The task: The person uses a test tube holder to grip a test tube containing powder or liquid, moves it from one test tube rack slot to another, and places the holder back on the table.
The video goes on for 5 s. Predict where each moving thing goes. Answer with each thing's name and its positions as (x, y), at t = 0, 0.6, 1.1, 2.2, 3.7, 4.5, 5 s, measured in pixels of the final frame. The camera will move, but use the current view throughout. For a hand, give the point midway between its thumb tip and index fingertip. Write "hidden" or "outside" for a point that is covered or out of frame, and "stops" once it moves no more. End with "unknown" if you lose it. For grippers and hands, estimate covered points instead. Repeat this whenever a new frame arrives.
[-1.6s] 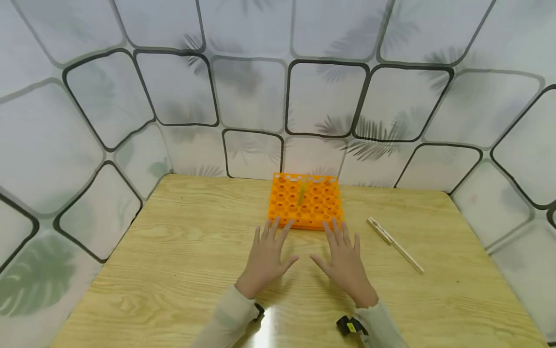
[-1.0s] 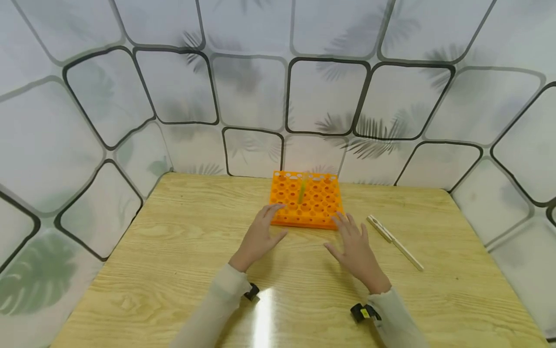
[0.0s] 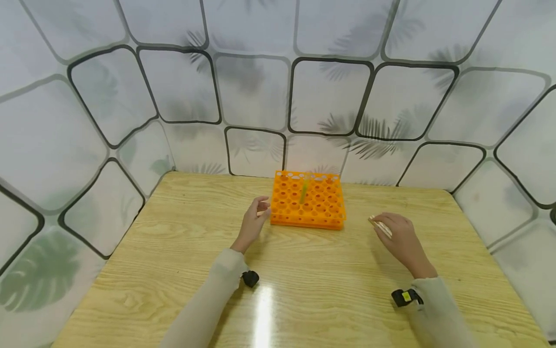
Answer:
wooden test tube holder: (388, 233) (388, 233) (388, 233) (391, 235) (389, 234) (398, 233) (402, 229)
right hand: (373, 225) (388, 226) (390, 228) (390, 237) (390, 243) (398, 240) (402, 233)

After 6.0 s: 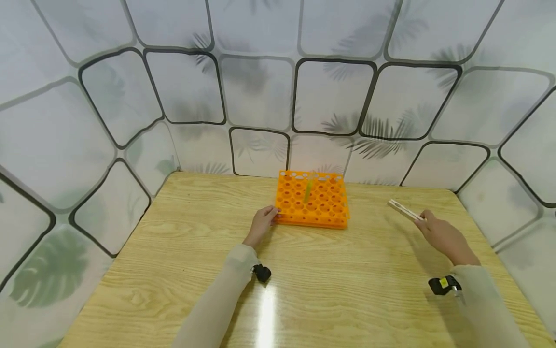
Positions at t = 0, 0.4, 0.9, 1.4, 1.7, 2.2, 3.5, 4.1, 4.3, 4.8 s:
wooden test tube holder: (412, 215) (413, 207) (409, 193) (406, 182) (402, 175) (390, 167) (355, 164) (345, 164) (342, 163) (337, 165)
right hand: (415, 221) (416, 217) (418, 205) (414, 196) (414, 190) (400, 182) (367, 175) (357, 174) (355, 174) (347, 174)

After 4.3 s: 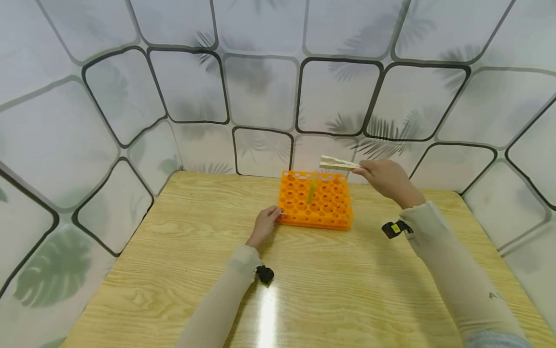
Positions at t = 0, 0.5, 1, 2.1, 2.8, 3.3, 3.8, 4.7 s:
wooden test tube holder: (347, 164) (341, 166) (338, 167) (334, 172) (333, 172) stops
right hand: (360, 175) (352, 175) (350, 176) (348, 179) (346, 179) (345, 181) stops

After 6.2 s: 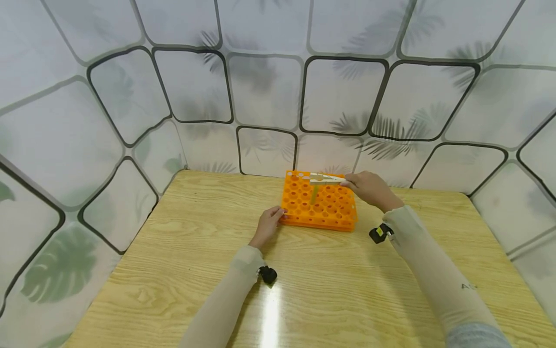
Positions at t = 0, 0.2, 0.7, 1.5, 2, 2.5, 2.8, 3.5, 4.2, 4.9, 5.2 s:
wooden test tube holder: (336, 180) (336, 181) (335, 182) (335, 184) (334, 186) (334, 187) (334, 189) stops
right hand: (345, 187) (345, 188) (346, 189) (344, 192) (344, 192) (343, 194) (343, 195) (341, 197) stops

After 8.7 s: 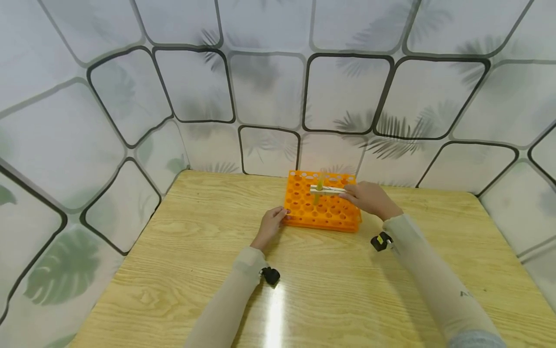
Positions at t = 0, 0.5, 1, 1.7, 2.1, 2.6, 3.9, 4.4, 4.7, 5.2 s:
wooden test tube holder: (335, 191) (336, 188) (337, 184) (338, 181) (343, 178) (348, 178) (357, 177) (360, 177) (361, 179) (363, 182)
right hand: (345, 199) (346, 196) (346, 193) (349, 189) (348, 183) (355, 185) (366, 185) (369, 187) (371, 188) (373, 192)

